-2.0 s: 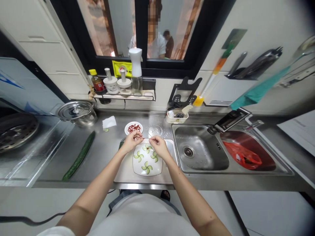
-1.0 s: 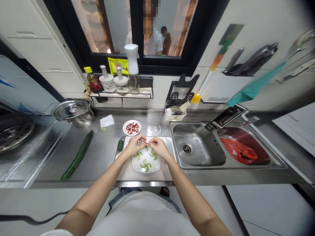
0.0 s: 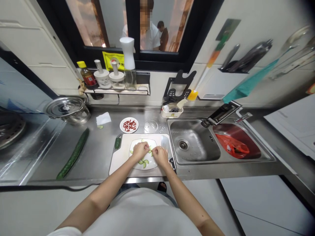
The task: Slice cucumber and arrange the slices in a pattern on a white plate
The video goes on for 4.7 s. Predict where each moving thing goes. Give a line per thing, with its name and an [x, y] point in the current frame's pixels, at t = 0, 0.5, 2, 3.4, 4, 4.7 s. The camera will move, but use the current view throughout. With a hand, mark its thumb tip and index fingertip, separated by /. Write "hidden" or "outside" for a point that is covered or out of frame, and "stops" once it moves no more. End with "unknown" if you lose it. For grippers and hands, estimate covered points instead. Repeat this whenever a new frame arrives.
left hand: [148, 149]/[148, 148] [150, 149]/[149, 149] [150, 149]/[149, 148] [121, 127]/[121, 127] [126, 127]/[124, 129] unknown

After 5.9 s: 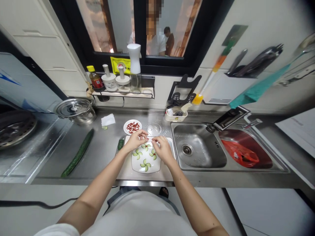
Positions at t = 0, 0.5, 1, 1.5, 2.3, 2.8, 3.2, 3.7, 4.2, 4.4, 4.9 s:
small red chili piece: [148, 138] [149, 143] [149, 149] [146, 163] [145, 164] stops
left hand: [148, 140]/[147, 135] [149, 144]/[149, 138] [145, 146]/[145, 142] [141, 161]/[143, 159] [144, 163]/[144, 163] [144, 163]/[144, 163] [144, 163]/[143, 163] [144, 163]/[144, 164] [144, 162]/[144, 162] [145, 163]/[144, 163] [142, 162]/[143, 162]
right hand: [154, 141]/[152, 141] [152, 144]/[150, 145] [151, 148]/[150, 150] [148, 162]/[147, 163] [147, 164]/[147, 165] [147, 163]/[147, 163] [148, 162]/[148, 163] [147, 163]/[148, 164] [147, 164]/[146, 164] stops

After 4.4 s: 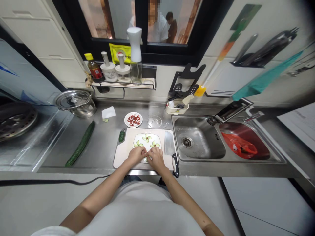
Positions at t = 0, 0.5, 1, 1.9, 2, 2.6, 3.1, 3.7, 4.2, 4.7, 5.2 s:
left hand: [147, 153]/[145, 154] [143, 153]/[145, 153] [146, 155]/[146, 156] [146, 154]/[145, 156] [146, 154]/[144, 157] [145, 153]/[144, 157] [145, 154]/[145, 153] [144, 153]/[144, 152] [131, 133]/[131, 133] [129, 126]/[129, 125] [128, 121]/[128, 121]
right hand: [148, 155]/[147, 156] [150, 156]/[148, 156] [149, 155]/[148, 156] [149, 153]/[149, 154] [149, 153]/[149, 155] [148, 154]/[149, 155] [148, 154]/[149, 154] [149, 154]/[149, 154] [166, 146]/[165, 148] [164, 148]/[163, 150] [165, 149]/[163, 150]

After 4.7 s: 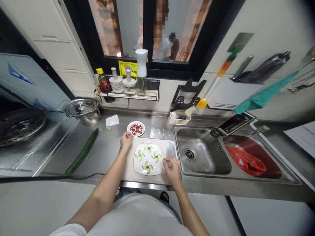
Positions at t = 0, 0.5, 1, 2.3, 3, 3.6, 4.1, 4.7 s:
small red chili piece: hidden hidden hidden [137, 133] [146, 150] [145, 150] [143, 152] [141, 153]
left hand: [131, 135]/[131, 134] [130, 130]/[130, 129] [131, 130]/[131, 130] [139, 132]/[140, 132] [147, 149]/[146, 151] [146, 150]/[145, 151] [143, 151]/[143, 152] [137, 150]/[137, 150]
right hand: [166, 160]/[164, 162] [166, 161]/[164, 162] [166, 163]/[165, 164] [158, 149]/[156, 152] [148, 150]/[148, 151] [148, 150]/[147, 153] [145, 151]/[144, 153] [143, 152]/[143, 154]

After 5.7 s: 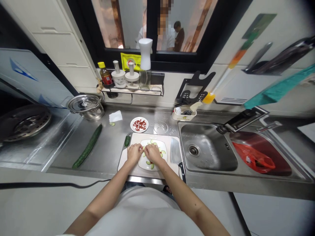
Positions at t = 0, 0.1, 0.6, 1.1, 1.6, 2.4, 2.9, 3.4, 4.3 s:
white square plate with cucumber slices: [153, 155] [153, 155] [153, 155] [153, 155] [153, 155] [153, 155] [153, 155] [153, 155] [153, 148]
small red chili piece: hidden hidden hidden hidden hidden hidden [160, 153] [161, 153] [163, 145]
small red chili piece: [144, 149] [144, 149] [144, 150] [143, 150] [143, 150] [144, 150] [144, 151] [145, 152] [143, 143]
left hand: [142, 149]/[142, 149] [143, 149]/[142, 149] [142, 148]/[142, 148] [141, 149]/[142, 149] [141, 149]/[141, 149] [142, 150]/[142, 149] [136, 148]/[136, 147] [138, 156]/[138, 153] [140, 157]/[137, 146]
right hand: [145, 149]/[146, 151] [145, 149]/[146, 151] [146, 149]/[146, 149] [145, 150]/[145, 151] [144, 149]/[144, 152] [145, 149]/[146, 151] [168, 147]/[166, 146] [166, 165]/[166, 162] [168, 157]/[170, 153]

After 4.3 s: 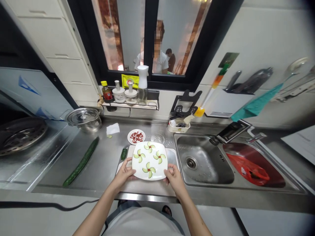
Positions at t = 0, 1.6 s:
left hand: [137, 169]/[134, 159] [140, 177]/[142, 176]

